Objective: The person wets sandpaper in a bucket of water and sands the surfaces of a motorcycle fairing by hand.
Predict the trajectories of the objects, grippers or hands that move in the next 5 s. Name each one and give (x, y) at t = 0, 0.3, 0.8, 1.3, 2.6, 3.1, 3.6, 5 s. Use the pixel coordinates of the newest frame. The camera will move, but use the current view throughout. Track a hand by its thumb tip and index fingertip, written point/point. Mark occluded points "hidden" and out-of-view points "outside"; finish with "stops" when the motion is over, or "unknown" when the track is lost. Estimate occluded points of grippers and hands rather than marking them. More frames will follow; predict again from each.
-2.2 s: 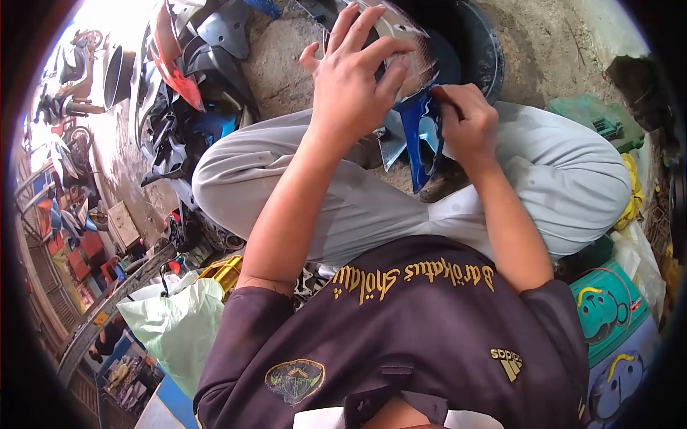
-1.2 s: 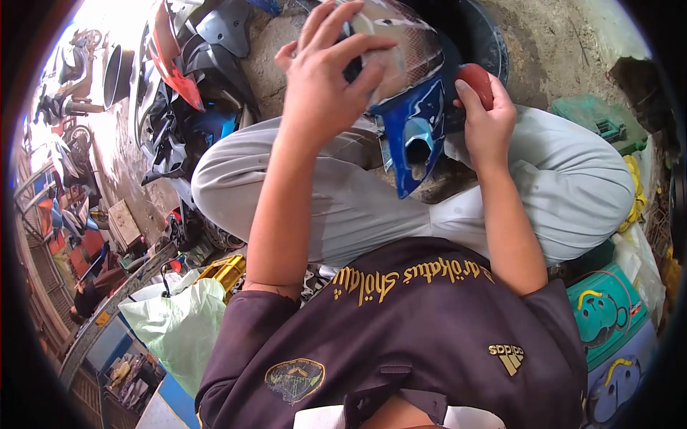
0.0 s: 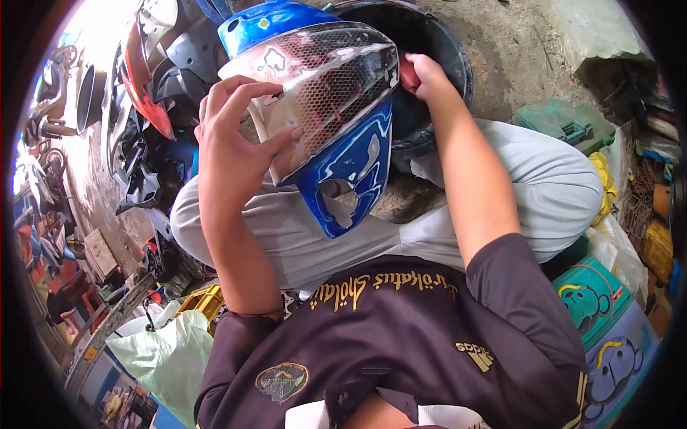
blue motorcycle fairing with patterned centre: (320, 99) (319, 93) (319, 90) (341, 90) (386, 94) (383, 101) (362, 100) (309, 92)
left hand: (291, 136)/(276, 92) (290, 138)/(274, 92) (286, 143)/(268, 92) (336, 104)/(325, 72) (378, 66)/(381, 53) (360, 82)/(353, 59) (320, 92)/(324, 70) (285, 109)/(252, 90)
right hand: (408, 55)/(400, 61) (421, 72)/(412, 80) (408, 61)/(392, 53) (442, 30)/(419, 26) (431, 75)/(414, 97) (406, 136)/(407, 102) (385, 175)/(385, 121) (358, 72)/(361, 62)

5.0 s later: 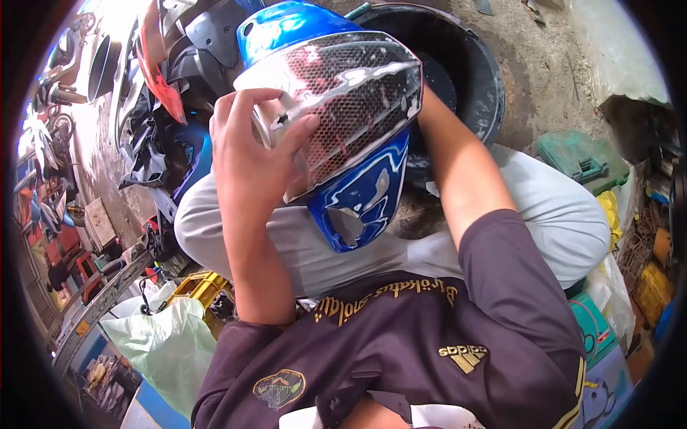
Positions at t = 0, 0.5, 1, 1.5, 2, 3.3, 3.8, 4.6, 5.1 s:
blue motorcycle fairing with patterned centre: (338, 107) (337, 109) (338, 110) (337, 110) (347, 110) (400, 113) (433, 112) (425, 95) (427, 93)
reddish-brown piece of sandpaper: hidden hidden hidden hidden (424, 64) (482, 121) (475, 159) (454, 153) (449, 144)
left hand: (310, 124)/(275, 98) (303, 131)/(268, 92) (306, 131)/(266, 90) (306, 132)/(264, 89) (318, 122)/(281, 81) (391, 127)/(394, 71) (436, 127)/(446, 80) (427, 134)/(431, 108) (416, 130)/(429, 101)
right hand: (384, 76)/(389, 66) (392, 101)/(390, 95) (396, 111)/(395, 105) (408, 93)/(410, 90) (420, 75)/(426, 57) (467, 121)/(469, 108) (468, 158)/(467, 146) (447, 164)/(446, 148) (446, 148)/(447, 131)

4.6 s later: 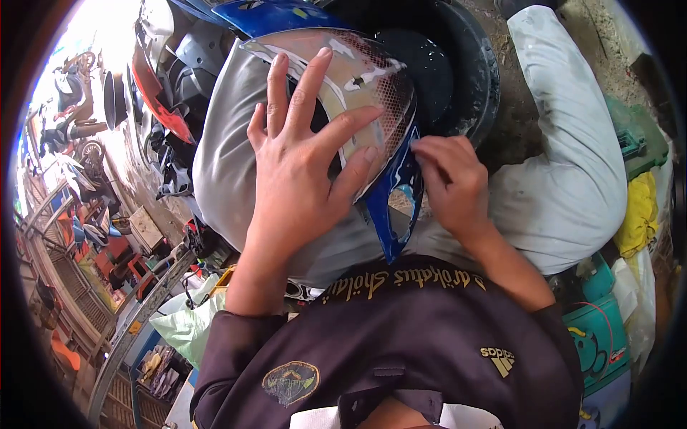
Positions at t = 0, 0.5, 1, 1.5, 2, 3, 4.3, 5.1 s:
blue motorcycle fairing with patterned centre: (360, 105) (363, 100) (369, 101) (355, 107) (338, 118) (330, 88) (336, 90) hidden
reddish-brown piece of sandpaper: (425, 157) (422, 144) (420, 148) (413, 153) (432, 133) (442, 129) (409, 123) (418, 108)
left hand: (367, 153)/(370, 118) (356, 149)/(366, 110) (371, 144)/(373, 95) (353, 150)/(353, 91) (322, 152)/(265, 83) (351, 159)/(283, 106) (369, 91)/(334, 19) unknown
right hand: (418, 169)/(412, 154) (421, 148)/(415, 129) (415, 172)/(407, 150) (408, 161)/(399, 147) (430, 121)/(421, 107) (429, 127)/(426, 111) (407, 136)/(401, 124) (414, 108)/(429, 86)

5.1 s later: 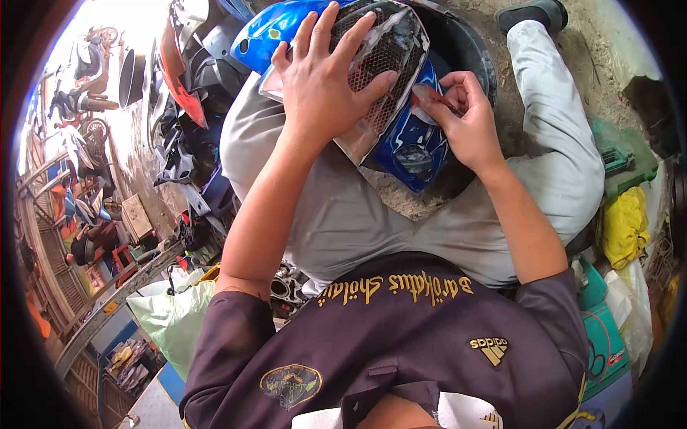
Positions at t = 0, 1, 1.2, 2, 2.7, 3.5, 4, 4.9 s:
reddish-brown piece of sandpaper: (427, 103) (433, 96) (435, 88) (438, 78) (441, 62) (434, 73) (505, 41) (562, 4)
right hand: (424, 102)/(438, 86) (414, 97)/(437, 86) (413, 89)/(432, 78) (418, 82)/(439, 52) (427, 74)/(431, 13) (418, 95)/(422, 19) (497, 37)/(497, 21) (577, 1)/outside

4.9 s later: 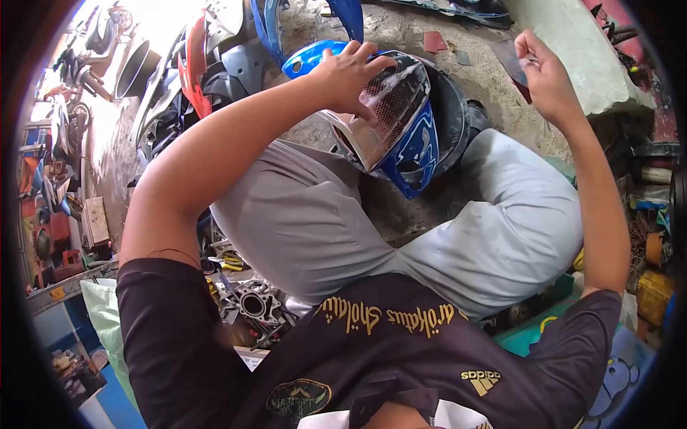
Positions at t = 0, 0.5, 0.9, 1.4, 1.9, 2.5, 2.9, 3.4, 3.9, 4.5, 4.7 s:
blue motorcycle fairing with patterned centre: (381, 107) (388, 105) (388, 100) (394, 99) stops
reddish-brown piece of sandpaper: (512, 64) (466, 81) (450, 106) (425, 125) (427, 116) (424, 124) (435, 104) (435, 103) (432, 104) (423, 124) (421, 124)
left hand: (368, 121)/(392, 64) (384, 106)/(403, 61) (390, 92)/(401, 59) (393, 89)/(405, 57) stops
right hand: (521, 61)/(518, 55) (456, 92)/(456, 73) (452, 118)/(448, 105) (439, 141)/(426, 126) (437, 131)/(427, 117) (438, 136)/(424, 123) (443, 123)/(434, 105) (445, 120)/(435, 103) (437, 122)/(433, 110) (439, 135)/(428, 121) (437, 135)/(426, 121)

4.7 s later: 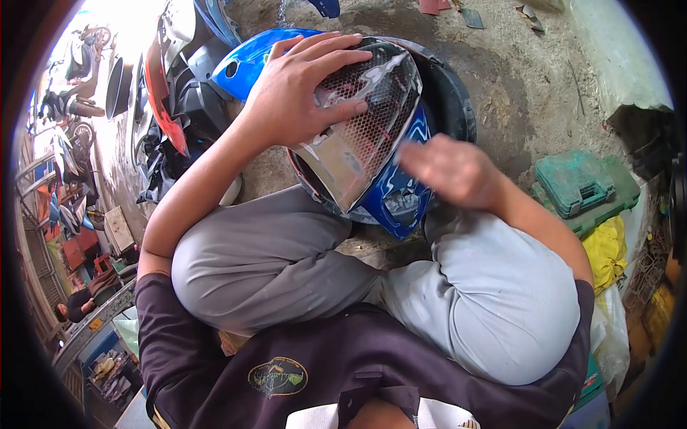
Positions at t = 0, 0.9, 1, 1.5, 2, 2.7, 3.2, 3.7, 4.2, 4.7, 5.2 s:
blue motorcycle fairing with patterned centre: (355, 120) (358, 121) (357, 119) (355, 121) (360, 118) (355, 121) (347, 132) (342, 140) (342, 132) (348, 129) (347, 127)
reddish-brown piece of sandpaper: (404, 152) (421, 117) (407, 147) (407, 150) (410, 146) (416, 133) (408, 137) (412, 138) (393, 165) (398, 152) (404, 138)
left hand: (356, 105)/(365, 52) (355, 104)/(366, 50) (354, 105)/(367, 51) (351, 106)/(364, 54) (361, 96)/(369, 49) (355, 96)/(357, 65) (346, 108)/(349, 80) (336, 117)/(344, 82) (361, 127)/(350, 78) (366, 119)/(357, 72) (367, 117)/(356, 72)
right hand: (428, 164)/(409, 151) (436, 138)/(421, 122) (427, 160)/(409, 152) (437, 172)/(412, 155) (437, 172)/(415, 153) (435, 155)/(416, 135) (414, 146)/(405, 133) (415, 146)/(408, 137) (404, 181)/(390, 168) (410, 170)/(396, 155) (414, 162)/(404, 134)

